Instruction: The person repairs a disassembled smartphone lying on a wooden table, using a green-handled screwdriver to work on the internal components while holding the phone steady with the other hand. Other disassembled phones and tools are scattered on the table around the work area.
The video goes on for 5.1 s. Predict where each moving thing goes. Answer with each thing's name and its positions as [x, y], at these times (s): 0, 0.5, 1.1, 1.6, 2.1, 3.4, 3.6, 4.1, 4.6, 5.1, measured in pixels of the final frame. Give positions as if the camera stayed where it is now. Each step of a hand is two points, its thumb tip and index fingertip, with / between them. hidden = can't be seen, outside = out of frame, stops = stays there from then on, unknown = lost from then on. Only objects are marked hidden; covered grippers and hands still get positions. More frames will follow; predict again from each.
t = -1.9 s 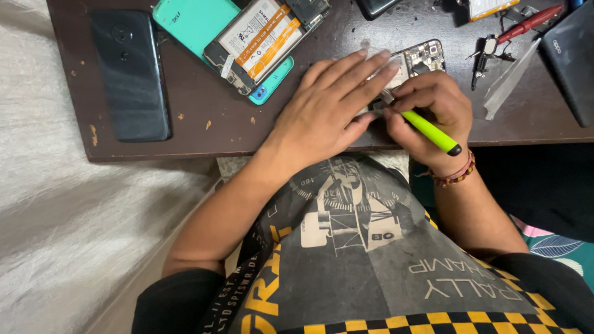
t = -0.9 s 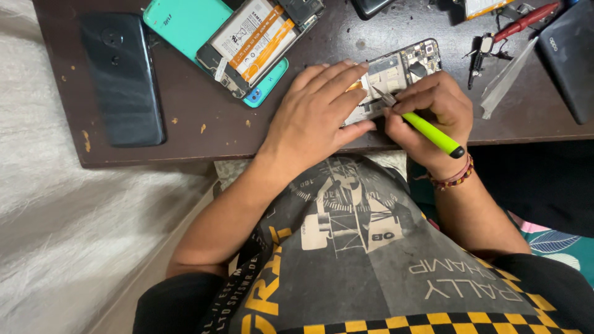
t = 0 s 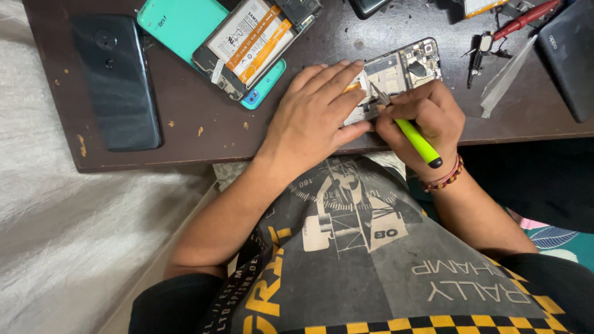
green-handled precision tool: [407, 128] [426, 134] [368, 106] [366, 96] [386, 90] [358, 101] [362, 97] [373, 96] [395, 98] [365, 104]
left hand: [366, 127]/[361, 92] [366, 127]/[361, 91] [354, 118]/[359, 89] [366, 123]/[359, 88] [364, 121]/[357, 89] [365, 121]/[361, 83] [364, 124]/[360, 85] [359, 121]/[355, 91] [366, 124]/[361, 88] [363, 117]/[357, 89]
right hand: [380, 113]/[395, 114] [400, 102]/[407, 98] [374, 89]/[377, 77] [370, 83]/[377, 68] [374, 87]/[388, 69] [368, 82]/[375, 63] [370, 78]/[378, 63] [374, 82]/[384, 65] [384, 85]/[401, 70] [373, 85]/[378, 72]

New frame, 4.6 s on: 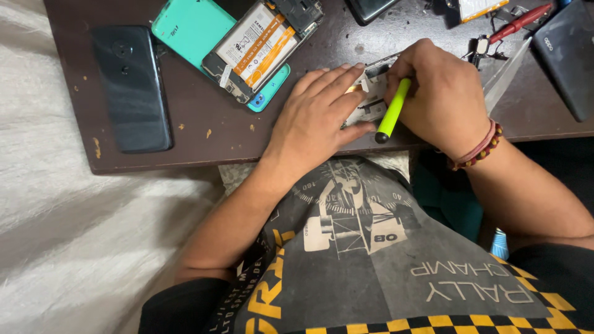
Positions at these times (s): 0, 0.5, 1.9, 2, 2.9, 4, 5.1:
green-handled precision tool: [397, 103] [368, 109] [399, 105] [394, 106] [366, 104] [410, 100] [386, 110]
right hand: [386, 90]/[402, 75] [375, 90]/[379, 77] [389, 83]/[414, 77] [385, 85]/[407, 79] [377, 85]/[383, 72] [402, 83]/[406, 75] [382, 86]/[389, 82]

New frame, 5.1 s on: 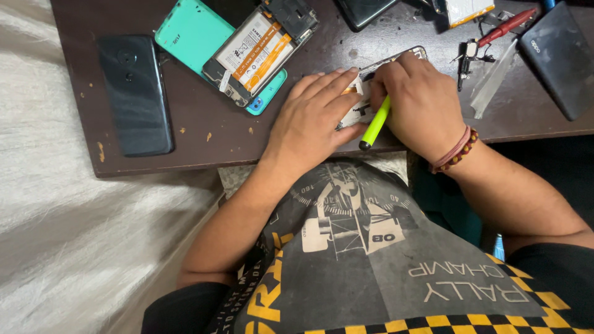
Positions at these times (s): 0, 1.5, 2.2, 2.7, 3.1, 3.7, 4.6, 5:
green-handled precision tool: [382, 113] [419, 122] [415, 126] [413, 126] [410, 123] [410, 125] [422, 123] [424, 122]
right hand: [378, 91]/[385, 86] [390, 114]/[404, 108] [387, 117]/[396, 112] [386, 117]/[395, 112] [385, 113]/[395, 110] [385, 116]/[394, 113] [392, 106]/[406, 104] [391, 109]/[408, 105]

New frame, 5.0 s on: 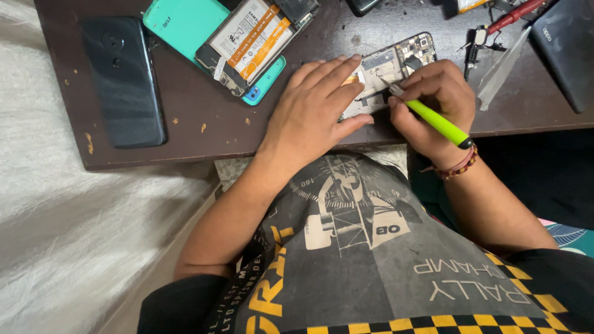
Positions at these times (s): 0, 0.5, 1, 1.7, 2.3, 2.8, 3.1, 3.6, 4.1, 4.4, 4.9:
green-handled precision tool: [426, 113] [416, 111] [411, 112] [416, 109] [409, 108] [409, 105] [423, 105] [413, 113] [410, 112] [409, 110] [415, 111]
right hand: [393, 99]/[410, 95] [385, 103]/[397, 99] [382, 101]/[395, 98] [384, 99]/[398, 97] [379, 98]/[391, 95] [380, 96]/[393, 93] [390, 93]/[406, 94] [382, 103]/[396, 101] [380, 101]/[393, 99] [382, 98]/[393, 96] [383, 99]/[398, 98]

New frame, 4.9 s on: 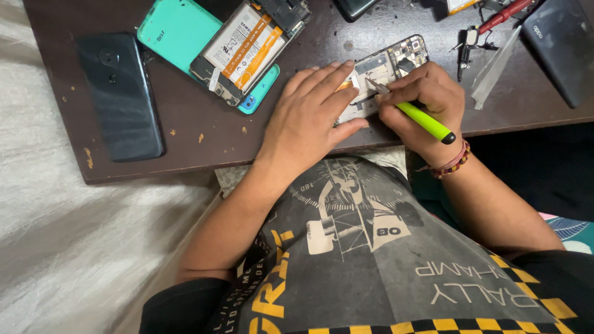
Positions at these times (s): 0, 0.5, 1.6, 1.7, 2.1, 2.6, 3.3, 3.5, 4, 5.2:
green-handled precision tool: [411, 111] [408, 109] [415, 118] [414, 112] [407, 121] [398, 127] [393, 127] [399, 122] [409, 106] [408, 118]
disassembled smartphone with exposed silver frame: [372, 83] [371, 82] [361, 90] [361, 87] [362, 87] [364, 86] [364, 84] [363, 84] [360, 87] [362, 93]
left hand: [363, 125]/[352, 92] [361, 124]/[350, 90] [354, 135]/[342, 101] [353, 140]/[342, 107] [357, 155]/[344, 120] [359, 158]/[344, 125] [359, 156]/[344, 125] [359, 154]/[344, 123] [363, 157]/[343, 117] [355, 155]/[347, 114]
right hand: [379, 101]/[393, 100] [378, 98]/[391, 97] [391, 99]/[403, 102] [389, 96]/[401, 97] [378, 106]/[392, 104] [367, 120]/[378, 114] [366, 119]/[376, 114] [369, 111]/[382, 108] [375, 101]/[391, 93] [376, 115]/[386, 110]

